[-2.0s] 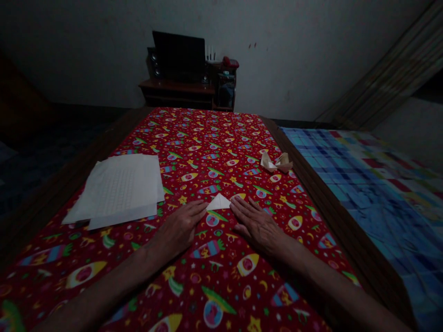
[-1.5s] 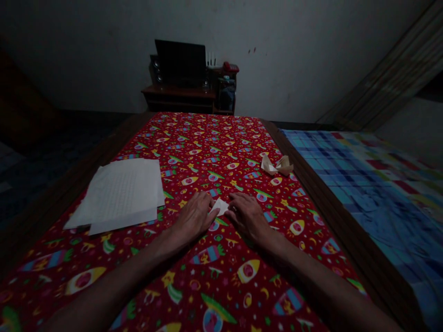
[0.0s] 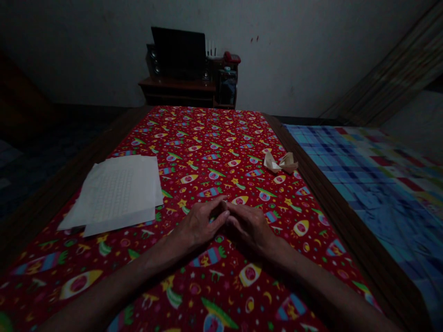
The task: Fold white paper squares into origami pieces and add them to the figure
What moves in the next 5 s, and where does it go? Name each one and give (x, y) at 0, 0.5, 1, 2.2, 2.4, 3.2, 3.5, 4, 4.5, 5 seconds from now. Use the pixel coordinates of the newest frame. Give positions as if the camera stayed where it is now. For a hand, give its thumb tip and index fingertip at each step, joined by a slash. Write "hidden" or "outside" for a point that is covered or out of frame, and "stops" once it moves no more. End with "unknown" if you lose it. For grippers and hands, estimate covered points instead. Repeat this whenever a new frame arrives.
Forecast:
small folded white paper piece: (226, 206) (225, 207) (226, 208) (226, 210) (231, 212) (232, 222) (233, 221) (230, 221) (230, 211) (225, 214)
left hand: (227, 212)/(229, 199) (226, 213)/(229, 204) (227, 216)/(230, 202) (221, 216)/(229, 201) (224, 217)/(227, 194) (224, 215)/(223, 216) (224, 215)/(225, 216) (222, 213)/(221, 215) (217, 200)/(217, 200) (220, 218)/(227, 214)
right hand: (230, 218)/(221, 205) (230, 218)/(220, 207) (231, 218)/(224, 210) (234, 212)/(228, 209) (237, 211)/(230, 209) (233, 216)/(226, 216) (233, 218)/(226, 216) (233, 217)/(227, 217) (237, 212)/(237, 215) (234, 219)/(230, 213)

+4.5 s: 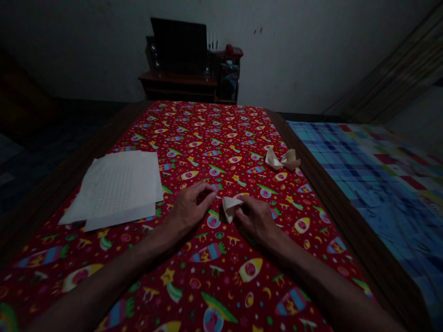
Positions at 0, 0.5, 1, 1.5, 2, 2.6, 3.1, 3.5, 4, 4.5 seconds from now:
small folded white paper piece: (230, 207) (225, 210) (226, 209) (225, 211) (225, 212) (225, 211) (224, 218) (225, 220) stops
left hand: (218, 196)/(218, 196) (221, 214)/(228, 211) (209, 232)/(230, 219) (203, 238)/(228, 226) (206, 231)/(225, 218) (211, 220)/(225, 219) (224, 205)/(224, 207) (224, 207)/(225, 209) (222, 207)/(223, 209) (220, 208)/(221, 210)
right hand: (238, 208)/(238, 211) (234, 216)/(230, 209) (236, 220)/(228, 213) (236, 221)/(226, 213) (240, 218)/(231, 211) (236, 217)/(232, 215) (230, 212)/(231, 210) (233, 211)/(231, 212) (230, 209)/(228, 210) (231, 210)/(233, 214)

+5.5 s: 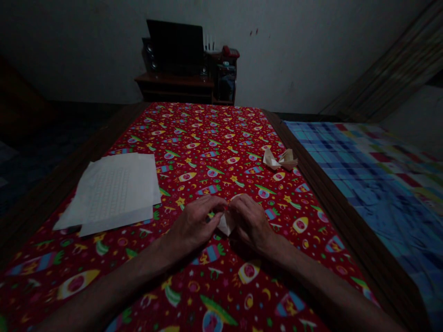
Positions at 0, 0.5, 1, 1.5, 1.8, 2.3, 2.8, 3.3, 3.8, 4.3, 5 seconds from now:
left hand: (221, 213)/(228, 208) (213, 209)/(221, 207) (222, 221)/(221, 218) (220, 221)/(218, 224) (222, 221)/(217, 225) (221, 223)/(226, 215) (226, 224)/(226, 222) (230, 224)/(222, 228) (222, 223)/(223, 226) (217, 219)/(221, 218) (216, 217)/(220, 218)
right hand: (234, 217)/(230, 216) (234, 214)/(231, 217) (226, 221)/(225, 220) (229, 222)/(226, 222) (239, 217)/(235, 218) (245, 215)/(243, 217) (245, 215)/(242, 216) (246, 215)/(241, 215) (230, 226)/(227, 221) (239, 224)/(225, 219) (237, 226)/(224, 219)

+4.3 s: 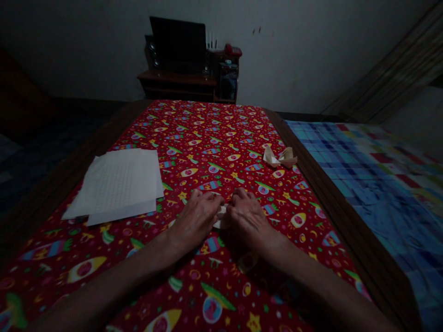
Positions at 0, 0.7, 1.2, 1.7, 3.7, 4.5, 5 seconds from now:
small folded white paper piece: (221, 217) (220, 216) (222, 195) (227, 187) (270, 152) stops
left hand: (218, 213)/(221, 212) (217, 210)/(221, 211) (207, 179)/(210, 179) (223, 194)/(223, 190) (221, 206)/(228, 202) stops
right hand: (238, 218)/(225, 213) (237, 220)/(224, 213) (229, 192)/(226, 198) (232, 187)/(228, 192) (276, 147)/(279, 144) (270, 155)/(271, 154) (272, 155)/(272, 164)

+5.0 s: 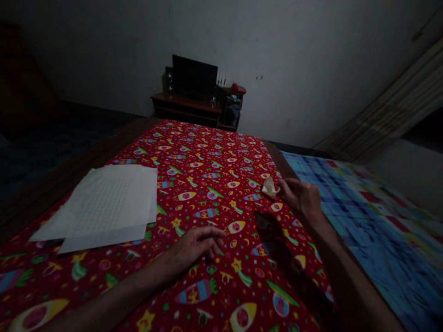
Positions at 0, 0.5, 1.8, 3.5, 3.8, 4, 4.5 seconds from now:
left hand: (219, 240)/(225, 238) (133, 238)/(146, 217) (160, 252)/(180, 242) (130, 241)/(146, 219) (122, 241)/(134, 219) (116, 231)/(126, 220) (132, 245)/(139, 216)
right hand: (273, 189)/(272, 198) (234, 244)/(238, 253) (271, 190)/(273, 191) (264, 217)/(268, 231) (251, 233)/(255, 244) stops

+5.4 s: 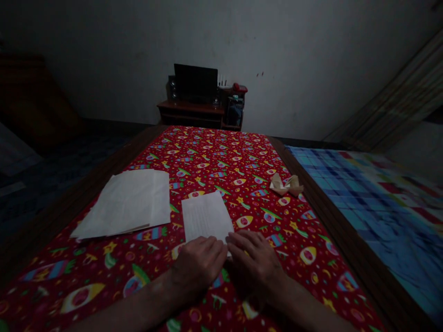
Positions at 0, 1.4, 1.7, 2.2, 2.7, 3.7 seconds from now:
white paper sheet with faint writing: (207, 221) (219, 239) (221, 227) (221, 249) (221, 228) (223, 223)
left hand: (223, 254)/(223, 255) (190, 222)/(202, 220) (205, 250)/(220, 238) (194, 250)/(209, 252) (202, 234)/(195, 247) (225, 251)/(234, 230)
right hand: (235, 258)/(226, 246) (240, 278)/(231, 252) (250, 255)/(239, 243) (249, 274)/(236, 262) (243, 233)/(243, 242) (240, 225)/(244, 236)

